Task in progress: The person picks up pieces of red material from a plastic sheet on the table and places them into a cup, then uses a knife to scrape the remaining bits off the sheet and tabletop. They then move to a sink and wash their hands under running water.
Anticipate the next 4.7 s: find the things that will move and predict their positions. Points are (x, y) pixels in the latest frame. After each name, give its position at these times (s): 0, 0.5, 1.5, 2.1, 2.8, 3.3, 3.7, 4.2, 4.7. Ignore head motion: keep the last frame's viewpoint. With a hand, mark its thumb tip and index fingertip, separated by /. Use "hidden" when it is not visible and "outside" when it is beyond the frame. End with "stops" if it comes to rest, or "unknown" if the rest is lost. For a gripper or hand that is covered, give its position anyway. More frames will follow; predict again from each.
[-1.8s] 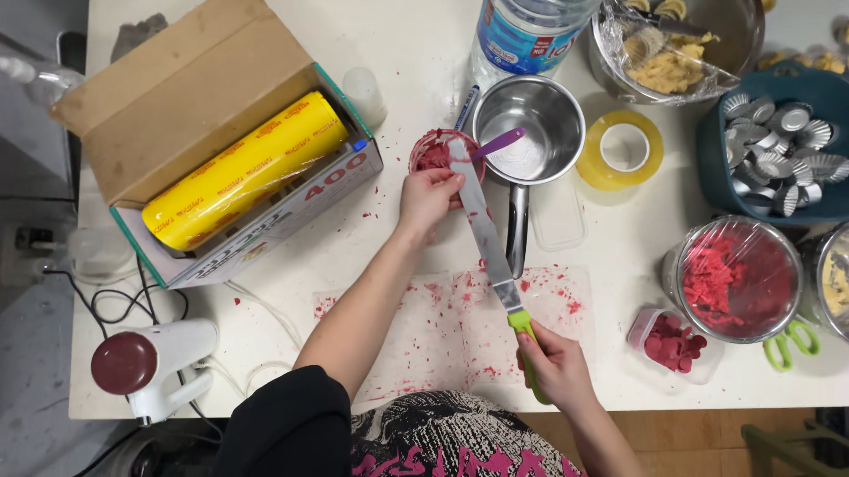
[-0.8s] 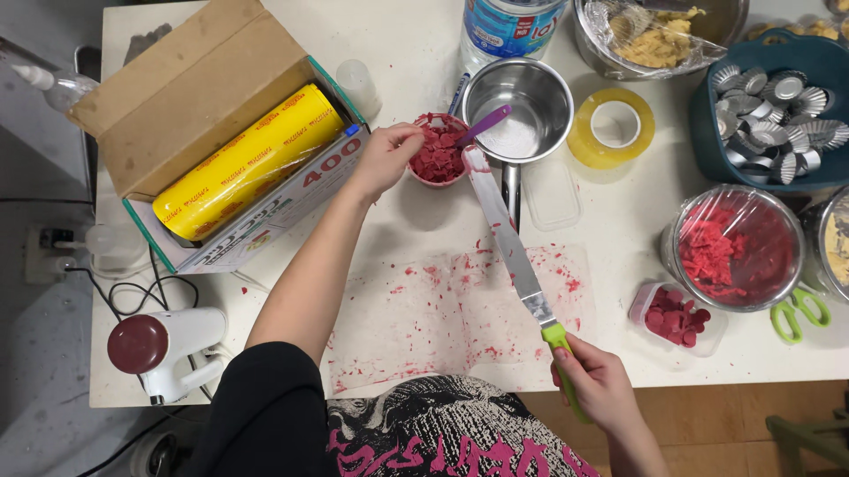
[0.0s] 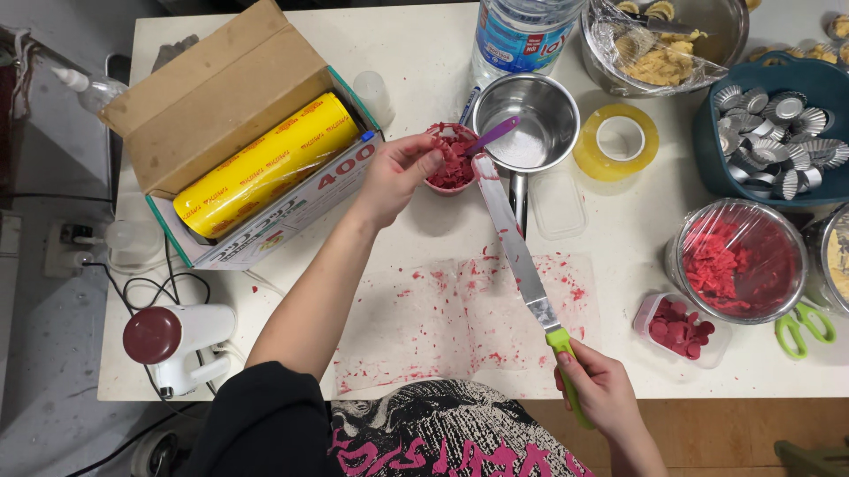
offset spatula with green handle: (533, 291) (536, 297) (505, 308) (507, 315) stops
purple plastic spoon: (491, 135) (491, 135) (491, 135) (491, 135) (491, 135) (483, 144) (482, 144) (473, 157) (490, 143)
left hand: (437, 155)/(444, 150) (325, 236)/(335, 252) (366, 313)/(365, 324) (357, 308)/(363, 324) (381, 307)/(389, 302) (385, 310)/(394, 305) (377, 307)/(385, 301) stops
right hand: (563, 356)/(548, 344) (568, 358)/(554, 346) (553, 325)/(563, 304) (482, 397)/(487, 380) (513, 144)/(533, 117) (492, 140)/(491, 142) (494, 150)/(492, 141) (481, 157)/(481, 149) (495, 139)/(494, 133)

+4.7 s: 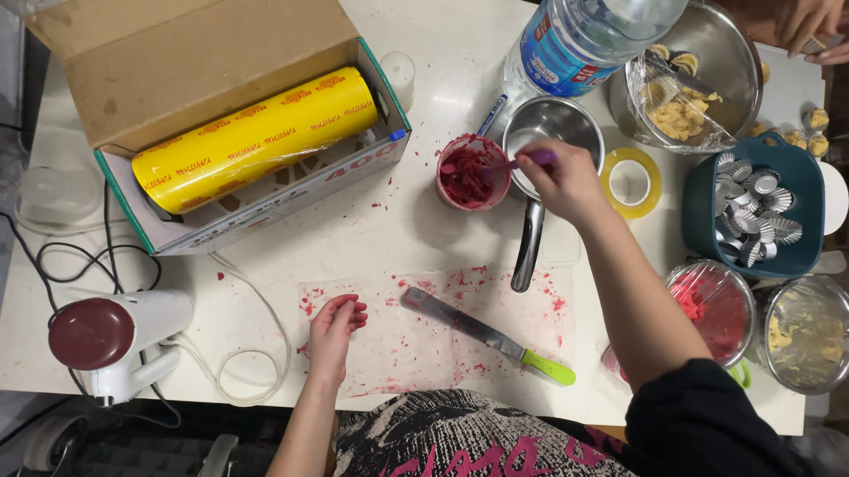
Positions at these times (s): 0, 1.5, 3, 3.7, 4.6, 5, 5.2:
purple plastic spoon: (515, 163) (481, 174) hidden hidden hidden hidden hidden
left hand: (348, 304)/(357, 298) (372, 328)/(381, 314) (810, 422)/(797, 422) outside outside outside outside
right hand: (520, 160)/(520, 152) (494, 409)/(521, 393) unknown

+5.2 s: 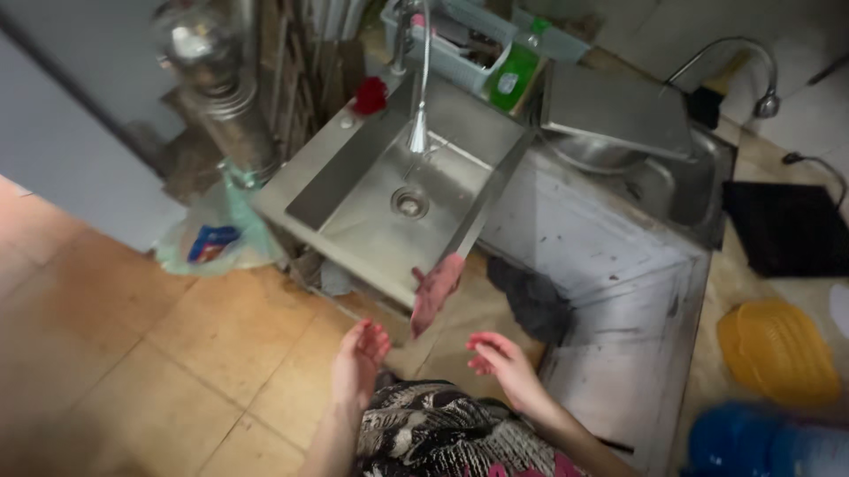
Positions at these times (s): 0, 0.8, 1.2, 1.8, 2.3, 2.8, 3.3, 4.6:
red mesh scrubber: (370, 95) (370, 95) (370, 95) (361, 106) (415, 200) (397, 188) (411, 208) (402, 197)
left hand: (357, 330)/(369, 325) (383, 247)/(389, 242) (392, 214)/(392, 208) (395, 219)/(392, 218) (394, 219)/(401, 220) (408, 204)/(395, 213) (382, 220)/(394, 222) (383, 223)/(377, 233)
right hand: (483, 348)/(474, 341) (403, 21)/(395, 31) (417, 95)/(415, 98) (360, 135)/(350, 124) (398, 204)/(399, 205) (386, 209)/(383, 219) (423, 206)/(414, 205) (378, 207)/(377, 224)

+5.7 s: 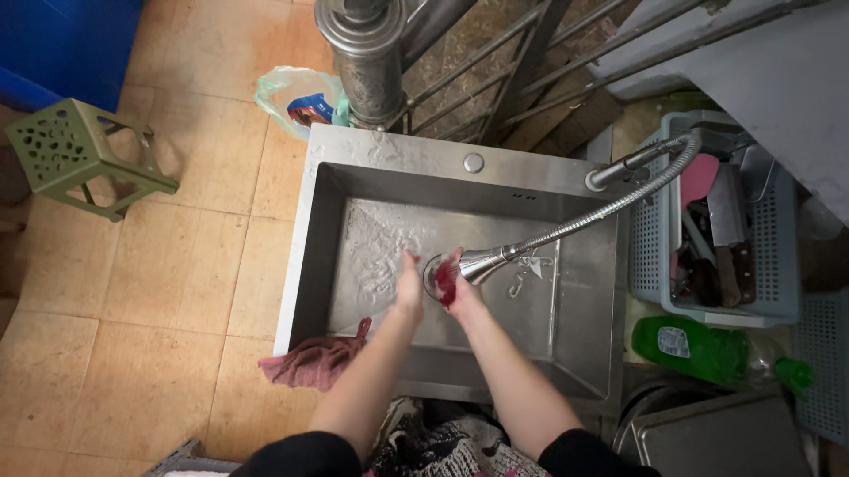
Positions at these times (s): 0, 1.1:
red mesh scrubber: (446, 281) (434, 297)
left hand: (405, 248)/(423, 250) (434, 256)/(444, 278)
right hand: (452, 246)/(439, 250) (656, 148)/(640, 157)

